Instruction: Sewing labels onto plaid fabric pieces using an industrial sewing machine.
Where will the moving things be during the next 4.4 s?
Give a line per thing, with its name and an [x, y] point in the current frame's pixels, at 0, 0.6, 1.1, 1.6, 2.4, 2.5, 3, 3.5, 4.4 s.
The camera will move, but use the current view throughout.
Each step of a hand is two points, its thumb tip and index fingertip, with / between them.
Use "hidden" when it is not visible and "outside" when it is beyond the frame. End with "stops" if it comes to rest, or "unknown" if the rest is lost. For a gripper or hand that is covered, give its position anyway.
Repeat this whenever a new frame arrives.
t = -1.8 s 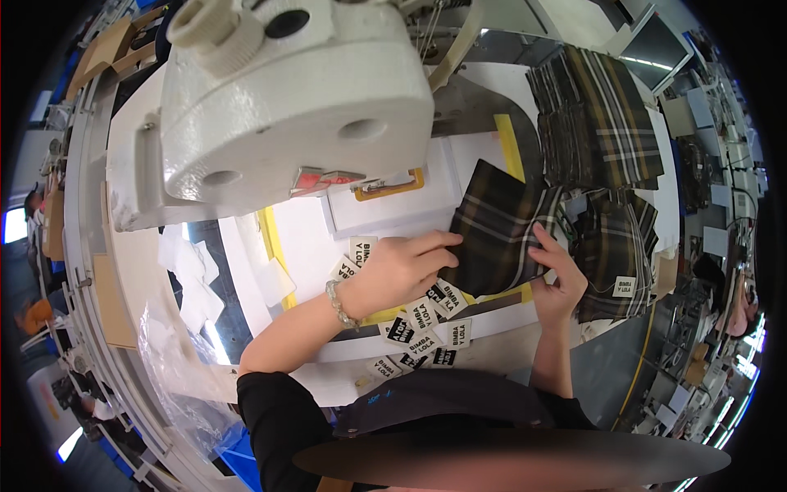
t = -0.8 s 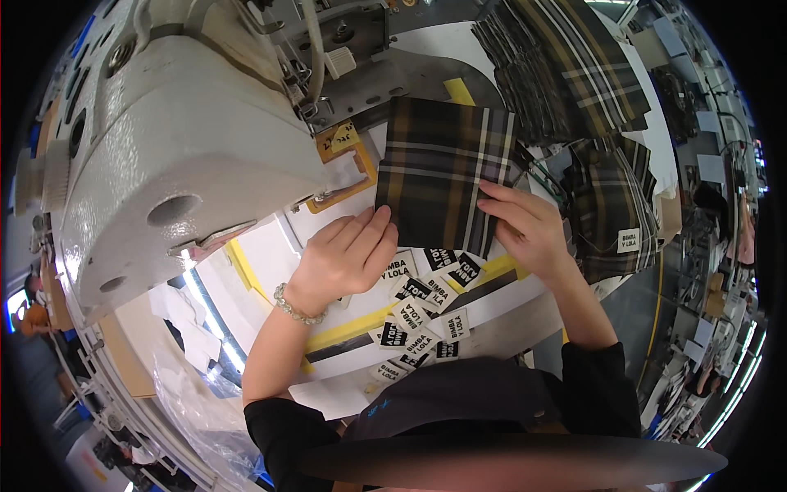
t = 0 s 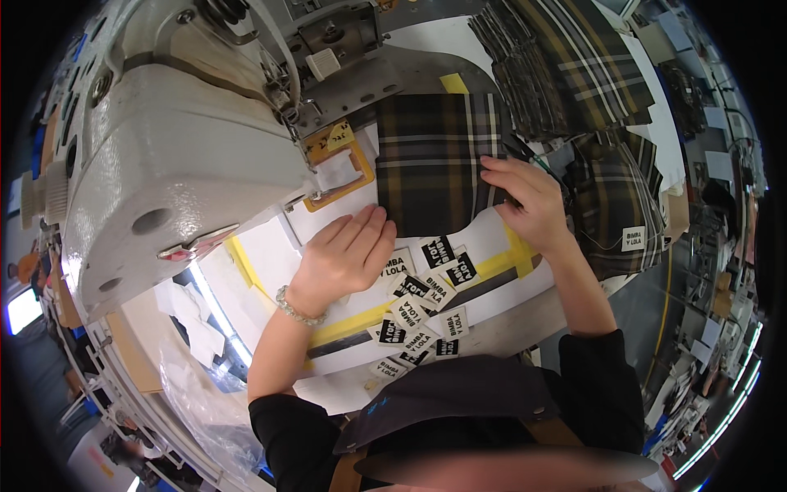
dark plaid fabric piece: [439, 162] [448, 162] [446, 155] [440, 154] [442, 154] [451, 158] [460, 144] stops
left hand: [375, 233]/[384, 224] [372, 219]/[370, 200] [375, 199]/[359, 149] [339, 177]/[370, 140] [336, 179]/[355, 144] [334, 180]/[354, 143] [345, 188]/[361, 135] [384, 242]/[370, 215] [394, 252]/[374, 210]
right hand: [499, 193]/[490, 176] [520, 185]/[503, 168] [516, 176]/[503, 158] [512, 176]/[497, 154] [501, 170]/[495, 158] [518, 171]/[509, 158] [411, 219]/[405, 212] [396, 207]/[385, 200] [398, 215]/[382, 206]

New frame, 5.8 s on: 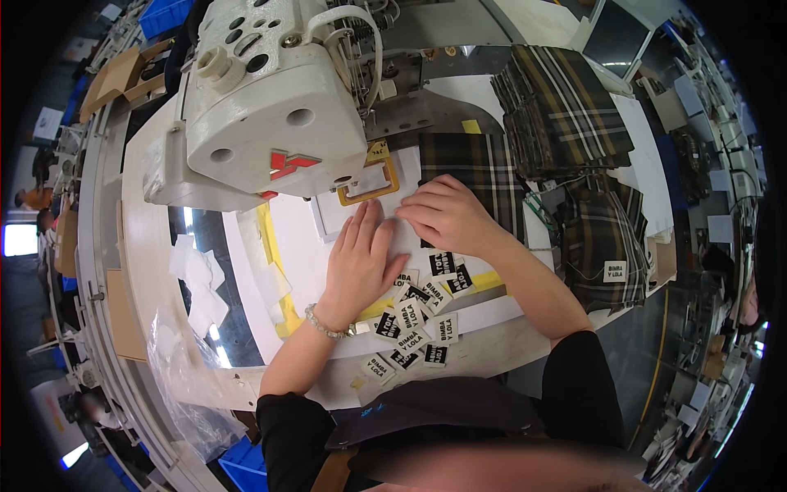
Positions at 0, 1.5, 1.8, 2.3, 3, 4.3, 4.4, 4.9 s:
dark plaid fabric piece: [472, 172] [466, 166] [467, 187] [465, 189] [442, 209] [370, 208] [367, 207] [381, 197]
left hand: [402, 255]/[388, 221] [401, 253]/[395, 221] [402, 256]/[402, 232] [403, 261]/[410, 224] [387, 236]/[396, 225] [331, 248]/[334, 236] [330, 244]/[333, 233] [340, 239]/[342, 223]
right hand: [414, 222]/[405, 213] [437, 214]/[428, 203] [507, 251]/[512, 228] [500, 237]/[507, 232] [479, 241]/[484, 230] [413, 216]/[401, 200] [417, 232]/[403, 216] [429, 204]/[418, 191]

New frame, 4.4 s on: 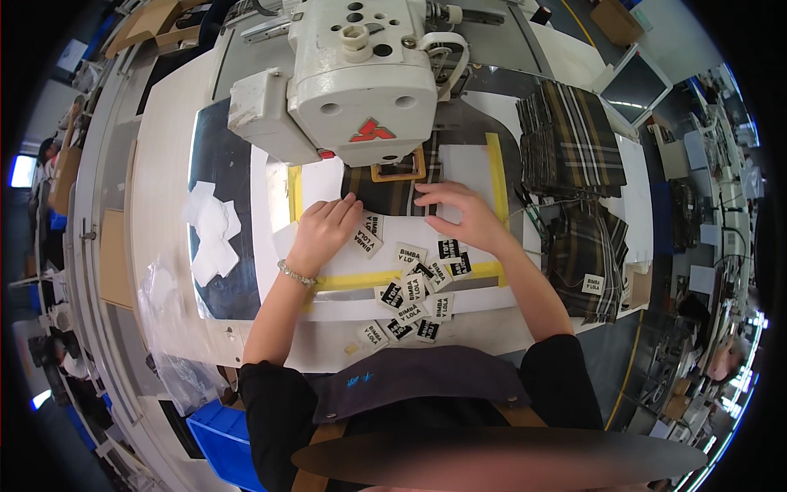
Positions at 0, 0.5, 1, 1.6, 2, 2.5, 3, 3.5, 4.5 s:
left hand: [350, 216]/[355, 206] [360, 213]/[365, 198] [355, 203]/[356, 199] [372, 227]/[370, 213] [415, 255]/[408, 209] [406, 236]/[395, 199] unknown
right hand: [430, 219]/[422, 203] [443, 198]/[436, 185] [443, 204]/[437, 190] [443, 205]/[437, 191] [442, 206]/[435, 191] [440, 199]/[434, 188] [441, 195]/[437, 187] [436, 199]/[433, 189] [433, 216]/[429, 209]

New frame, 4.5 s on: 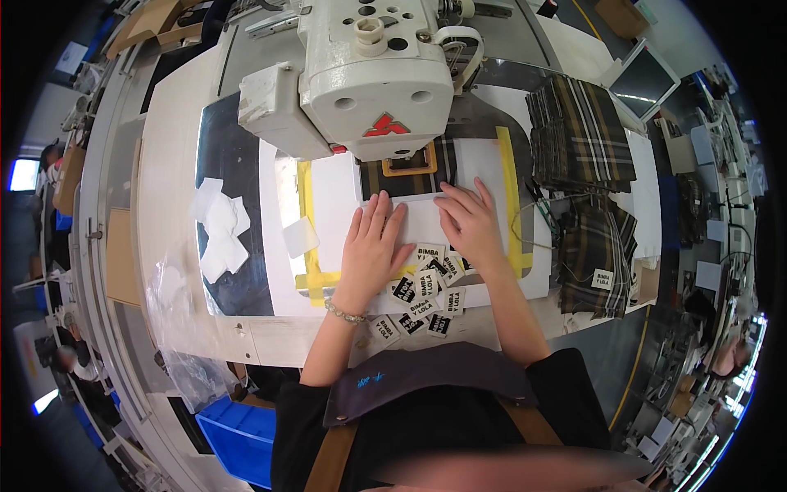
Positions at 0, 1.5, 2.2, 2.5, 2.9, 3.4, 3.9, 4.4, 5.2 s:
black and white BIMBA Y LOLA label: [461, 241] [461, 241] [461, 241] [461, 241] [461, 241] [461, 241] [461, 248] [415, 297] [395, 294]
left hand: [410, 244]/[400, 204] [412, 239]/[396, 202] [409, 233]/[389, 197] [404, 231]/[385, 197] [398, 232]/[379, 198] [385, 266]/[371, 235] [388, 255]/[382, 239] [402, 281]/[404, 258] [381, 288]/[389, 286]
right hand: [445, 209]/[441, 202] [446, 222]/[441, 199] [452, 215]/[452, 194] [452, 216]/[451, 195] [451, 216]/[450, 194] [480, 242]/[495, 220] [472, 250]/[478, 248] [414, 309]/[416, 312] [398, 299]/[404, 286]

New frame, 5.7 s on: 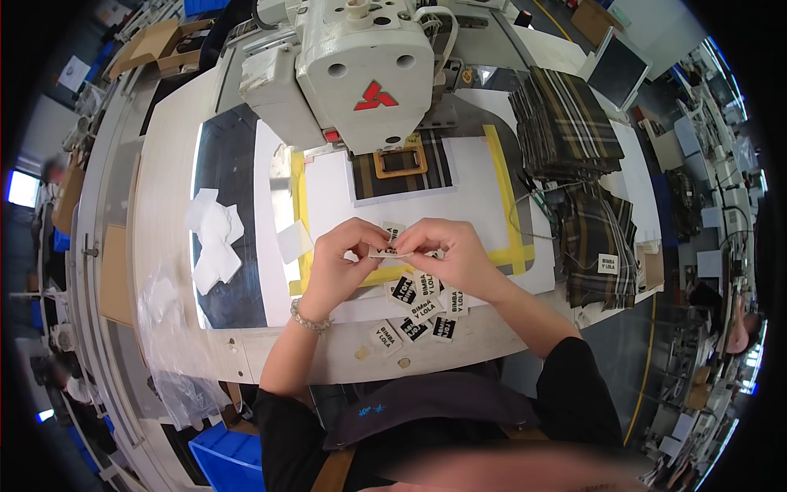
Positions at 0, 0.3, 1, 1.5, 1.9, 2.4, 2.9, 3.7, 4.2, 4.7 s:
black and white BIMBA Y LOLA label: [389, 251] [397, 204] hidden hidden hidden hidden hidden hidden [396, 168] [389, 169]
left hand: [377, 257]/[381, 246] [383, 208]/[388, 203] [381, 198]/[391, 186] [382, 208]/[394, 193] [381, 204]/[392, 188] [382, 210]/[392, 189] [398, 216]/[401, 190] [401, 208]/[404, 186] [382, 214]/[386, 207] [372, 197]/[372, 186]
right hand: [407, 257]/[401, 255] [413, 202]/[407, 197] [409, 183]/[403, 174] [410, 190]/[400, 176] [417, 187]/[405, 179] [418, 190]/[418, 181] [417, 182]/[420, 176] [425, 155]/[427, 153] [415, 184]/[417, 179] [403, 196]/[393, 175]

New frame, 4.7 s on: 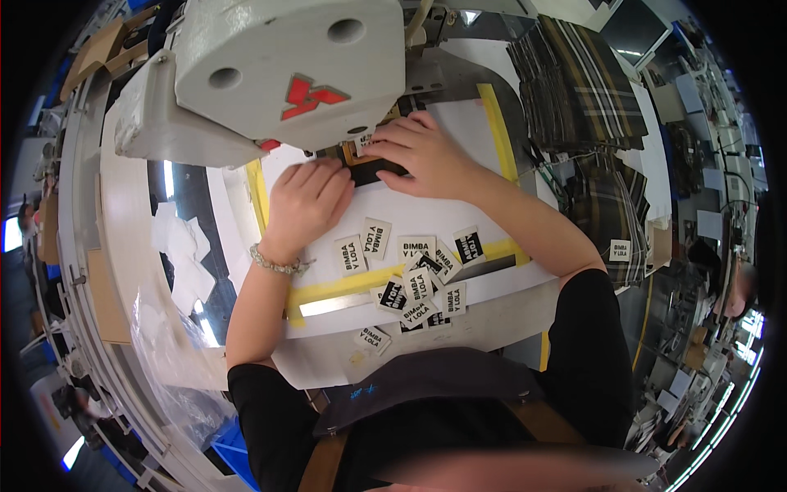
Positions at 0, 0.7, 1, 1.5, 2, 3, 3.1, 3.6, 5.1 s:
dark plaid fabric piece: [363, 169] [354, 157] [353, 155] [351, 158] [350, 161] [351, 145] [349, 146] [362, 167] [377, 172]
black and white BIMBA Y LOLA label: [364, 144] [361, 137] [363, 134] [365, 135] [363, 135] [370, 118] [371, 119] [361, 142] hidden
left hand: [346, 182]/[345, 170] [336, 162]/[327, 129] [331, 158]/[326, 129] [328, 155]/[324, 131] [324, 151]/[321, 131] [316, 140]/[306, 126] [310, 149]/[300, 133] [335, 185]/[345, 157] [356, 171]/[364, 155]
right hand: [385, 174]/[369, 152] [382, 163]/[368, 147] [382, 160]/[372, 146] [379, 161]/[371, 147] [378, 160]/[371, 148] [385, 137]/[379, 131] [396, 150]/[384, 140] [401, 170]/[387, 162] [400, 161]/[393, 157]

